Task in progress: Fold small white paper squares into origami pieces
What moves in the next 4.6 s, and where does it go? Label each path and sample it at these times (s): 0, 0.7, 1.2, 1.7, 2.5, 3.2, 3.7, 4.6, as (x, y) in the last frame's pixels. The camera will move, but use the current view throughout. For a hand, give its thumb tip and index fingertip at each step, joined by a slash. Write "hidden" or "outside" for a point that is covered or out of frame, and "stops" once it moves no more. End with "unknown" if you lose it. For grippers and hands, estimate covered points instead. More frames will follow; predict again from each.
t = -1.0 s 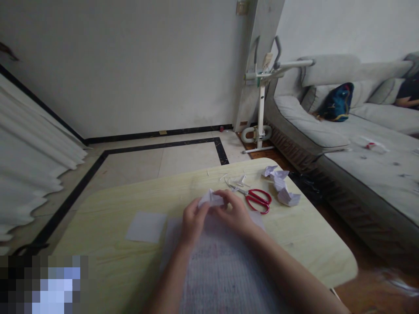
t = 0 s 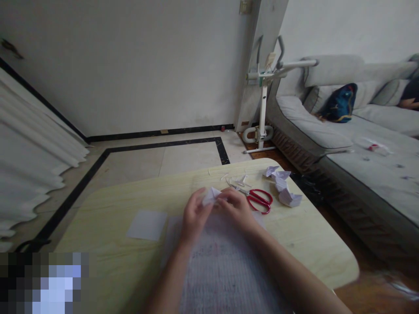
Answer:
small folded white origami paper: (211, 196) (213, 197) (213, 197) (214, 200) (215, 201) stops
left hand: (213, 203)/(207, 190) (211, 202)/(210, 199) (212, 202)/(210, 202) (210, 201)/(209, 199) (212, 202)/(213, 204) (211, 202)/(212, 206) (211, 202)/(211, 205) (213, 203)/(213, 208)

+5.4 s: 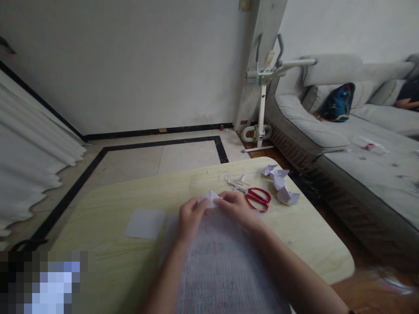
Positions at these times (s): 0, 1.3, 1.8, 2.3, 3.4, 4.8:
small folded white origami paper: (211, 199) (212, 200) (208, 201) (212, 202) (211, 200) (216, 192)
left hand: (208, 200)/(207, 209) (205, 199)/(207, 210) (212, 204)/(210, 210) (216, 206)/(215, 211) (207, 198)/(207, 212) (200, 197)/(195, 186)
right hand: (216, 199)/(217, 206) (216, 199)/(219, 209) (214, 201)/(216, 207) (218, 196)/(221, 203) (216, 200)/(219, 205) (223, 194)/(227, 199)

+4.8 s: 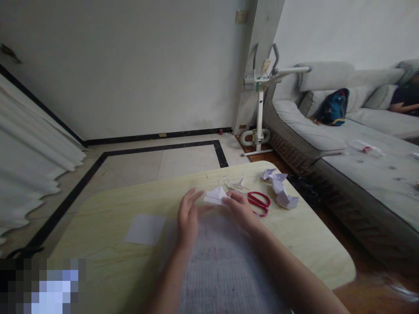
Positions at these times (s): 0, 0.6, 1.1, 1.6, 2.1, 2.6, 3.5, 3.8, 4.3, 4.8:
small folded white origami paper: (215, 196) (214, 197) (214, 203) (211, 203) (211, 204) (211, 207) stops
left hand: (200, 202)/(195, 191) (201, 201)/(194, 187) (212, 208)/(213, 202) (211, 205)/(209, 198) (210, 205)/(210, 204) (211, 205)/(211, 206) (211, 205)/(213, 205) (208, 204)/(211, 210) (208, 204)/(211, 205) (210, 204)/(211, 206)
right hand: (223, 199)/(227, 204) (222, 200)/(224, 205) (219, 203)/(220, 205) (215, 206)/(213, 199) (216, 202)/(215, 204) (216, 203)/(215, 207) (217, 205)/(215, 209) (216, 205)/(214, 209) (218, 200)/(219, 210) (218, 201)/(218, 211)

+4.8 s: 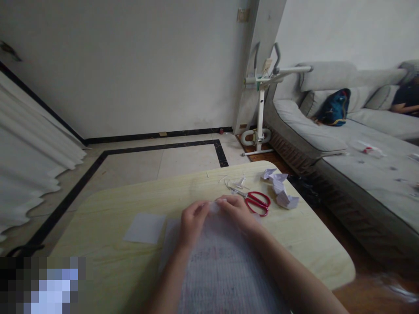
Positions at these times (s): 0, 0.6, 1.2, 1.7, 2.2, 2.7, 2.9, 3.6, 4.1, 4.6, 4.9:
left hand: (210, 203)/(211, 206) (211, 206)/(212, 207) (210, 204)/(210, 205) (211, 204)/(214, 211) (206, 203)/(210, 213) (206, 202)/(207, 201) (209, 205)/(210, 201) (216, 210)/(215, 200) (217, 208)/(215, 202) (218, 211)/(216, 204) (218, 211)/(217, 203)
right hand: (218, 200)/(218, 210) (216, 202)/(216, 212) (217, 202)/(216, 208) (215, 204)/(215, 208) (219, 198)/(219, 208) (217, 203)/(216, 207) (217, 202)/(218, 207) (219, 198)/(221, 205) (217, 201)/(212, 199) (215, 203)/(216, 202) (216, 203)/(219, 204)

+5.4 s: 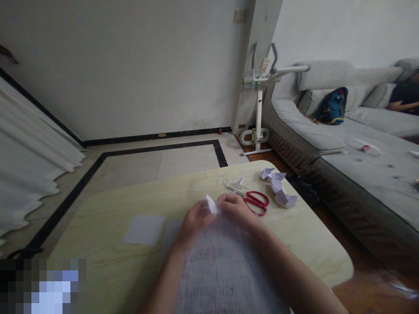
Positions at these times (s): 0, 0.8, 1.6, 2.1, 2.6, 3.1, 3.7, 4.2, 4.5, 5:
small folded white origami paper: (211, 205) (211, 206) (211, 208) (209, 207) (215, 213) (215, 210) (215, 215) (215, 215) (213, 212) (211, 203)
left hand: (215, 214)/(214, 206) (214, 216)/(214, 210) (213, 218)/(212, 210) (214, 215)/(211, 208) (209, 216)/(213, 218) (214, 213)/(216, 214) (213, 218)/(213, 226) (211, 217)/(212, 222) (207, 215)/(204, 227) (207, 207)/(200, 219)
right hand: (217, 204)/(219, 207) (216, 210)/(217, 211) (218, 208)/(219, 211) (215, 210)/(215, 208) (219, 217)/(218, 217) (218, 212)/(219, 212) (221, 216)/(219, 221) (223, 216)/(221, 219) (219, 213)/(220, 217) (218, 204)/(218, 207)

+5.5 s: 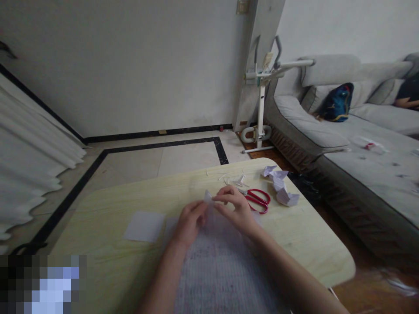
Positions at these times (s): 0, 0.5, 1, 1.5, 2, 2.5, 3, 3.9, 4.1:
left hand: (207, 203)/(202, 213) (209, 204)/(207, 212) (211, 205)/(206, 203) (211, 204)/(210, 201) (210, 203)/(209, 202) (206, 201)/(200, 200) (208, 206)/(209, 211) (210, 203)/(209, 202) (208, 202)/(208, 201)
right hand: (215, 205)/(211, 199) (216, 203)/(213, 202) (218, 198)/(219, 203) (216, 200)/(214, 198) (215, 199)/(215, 203) (215, 202)/(216, 202) (215, 206)/(213, 203) (214, 206)/(212, 198) (217, 204)/(214, 203)

